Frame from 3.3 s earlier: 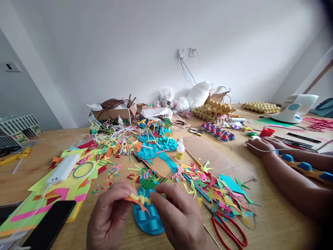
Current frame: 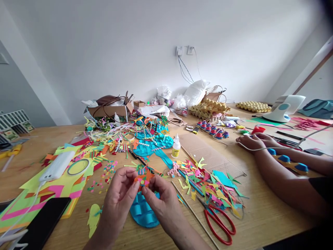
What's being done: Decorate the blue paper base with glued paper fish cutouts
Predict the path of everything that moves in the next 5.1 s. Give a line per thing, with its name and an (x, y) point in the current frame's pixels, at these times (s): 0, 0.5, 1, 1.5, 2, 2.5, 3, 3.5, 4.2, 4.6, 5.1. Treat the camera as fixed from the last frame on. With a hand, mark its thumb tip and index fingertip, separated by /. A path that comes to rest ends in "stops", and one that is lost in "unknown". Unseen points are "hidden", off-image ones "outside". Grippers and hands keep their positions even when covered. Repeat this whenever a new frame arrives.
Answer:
orange paper fish with yellow spiral stem: (144, 180) (144, 199) (145, 207) (146, 183) (145, 176) (144, 170) (145, 174) (149, 172) (144, 172) stops
left hand: (138, 180)/(135, 173) (135, 193)/(138, 186) (137, 199)/(143, 203) (140, 187)/(144, 184) (132, 173)/(141, 170) (144, 172)/(144, 174) (147, 174)/(147, 178) (144, 171)/(145, 167) (147, 172)/(146, 175) (147, 173)/(146, 175) (148, 178)/(148, 176)
right hand: (143, 187)/(147, 194) (154, 195)/(147, 193) (154, 198)/(146, 197) (147, 187)/(146, 186) (146, 182)/(148, 185) (150, 182)/(149, 179) (148, 181)/(150, 185) (151, 179)/(155, 184) (146, 184)/(148, 185) (145, 186)/(149, 189) (148, 184)/(149, 189)

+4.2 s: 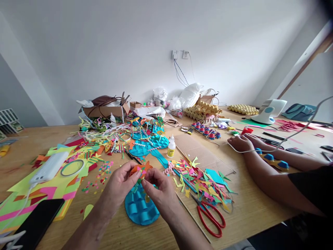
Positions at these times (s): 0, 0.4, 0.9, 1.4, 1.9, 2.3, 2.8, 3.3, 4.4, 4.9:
orange paper fish with yellow spiral stem: (140, 170) (141, 170) (141, 172) (139, 172) (139, 173) (141, 170) (158, 164) (153, 177) (130, 208) (135, 208)
left hand: (143, 170)/(142, 172) (143, 171)/(142, 173) (145, 175)/(144, 173) (142, 174)/(140, 175) (143, 175)/(141, 176) (144, 175)/(143, 168) (109, 171)/(104, 166) (140, 194)/(143, 187) (132, 211)/(132, 214) (134, 210)/(135, 215)
right hand: (142, 181)/(144, 182) (141, 183)/(145, 186) (144, 182)/(145, 186) (141, 185)/(143, 191) (143, 188)/(145, 194) (144, 183)/(145, 188) (158, 175)/(158, 178) (152, 186)/(153, 192) (166, 210)/(162, 214) (165, 213)/(160, 217)

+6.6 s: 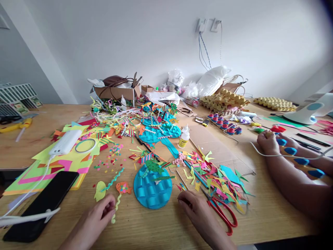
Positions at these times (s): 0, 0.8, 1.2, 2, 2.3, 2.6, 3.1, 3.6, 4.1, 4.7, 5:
green dotted paper fish: (153, 167) (153, 167) (148, 167) (139, 168) (139, 169) (138, 169) (138, 169) stops
wooden skewer: (183, 182) (183, 182) (183, 182) (183, 182) (183, 182) (183, 182) (183, 182) (183, 182) (183, 182) (190, 189) (197, 192)
left hand: (114, 209)/(112, 212) (144, 176)/(147, 172) (142, 175)/(142, 176) (140, 175)/(140, 173) stops
right hand: (182, 200)/(179, 205) (181, 194)/(178, 199) (179, 192)/(177, 197) (163, 209)/(156, 206) (148, 207)/(139, 186) (148, 197)/(140, 181) (149, 198)/(141, 193) (144, 223)/(140, 227) (174, 202)/(168, 204) (200, 201)/(198, 205) (202, 199)/(201, 204)

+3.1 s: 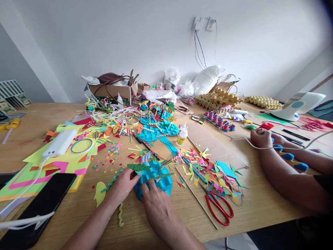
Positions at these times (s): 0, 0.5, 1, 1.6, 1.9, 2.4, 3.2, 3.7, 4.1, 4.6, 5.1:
wooden skewer: (196, 198) (196, 198) (196, 198) (189, 186) (196, 188) (201, 186) (207, 184) (207, 183) (206, 184) (209, 181) (210, 186)
right hand: (150, 196)/(143, 192) (148, 220)/(143, 225) (175, 198)/(169, 200) (199, 196)/(197, 200) (201, 193)/(200, 199) (202, 189)/(199, 186) (205, 183)/(201, 180) (204, 184)/(200, 175) (202, 183)/(199, 175) (206, 181)/(201, 172) (208, 186)/(205, 179)

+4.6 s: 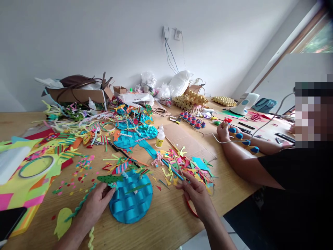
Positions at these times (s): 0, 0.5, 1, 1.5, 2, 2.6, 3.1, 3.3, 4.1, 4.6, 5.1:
wooden skewer: (183, 180) (183, 185) (202, 208) (152, 229) (143, 220) (145, 216) (136, 226) (137, 227) (180, 203) (178, 200) (170, 207)
right hand: (181, 180)/(177, 172) (182, 185)/(180, 178) (195, 205)/(190, 197) (147, 232)/(139, 235) (135, 215)/(128, 210) (138, 215)/(128, 211) (134, 224)/(123, 221) (137, 225)/(126, 221) (178, 199)/(168, 191) (176, 198)/(171, 196) (175, 214)/(169, 211)

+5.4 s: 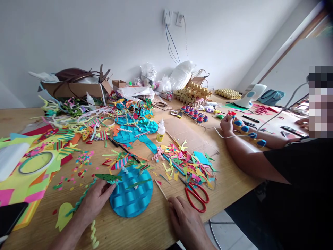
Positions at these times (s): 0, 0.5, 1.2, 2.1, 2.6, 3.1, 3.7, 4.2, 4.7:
green dotted paper fish: (108, 177) (108, 178) (108, 177) (110, 178) (114, 175) (115, 176) (113, 182) (116, 182) (116, 182)
wooden skewer: (168, 201) (170, 207) stops
right hand: (174, 209)/(167, 207) (169, 184)/(166, 179) (159, 173)/(159, 156) (161, 173)/(158, 167) (159, 171)/(155, 169) (159, 170)/(154, 168) (159, 171)/(155, 169) (152, 161)/(148, 161) (136, 164)/(133, 160)

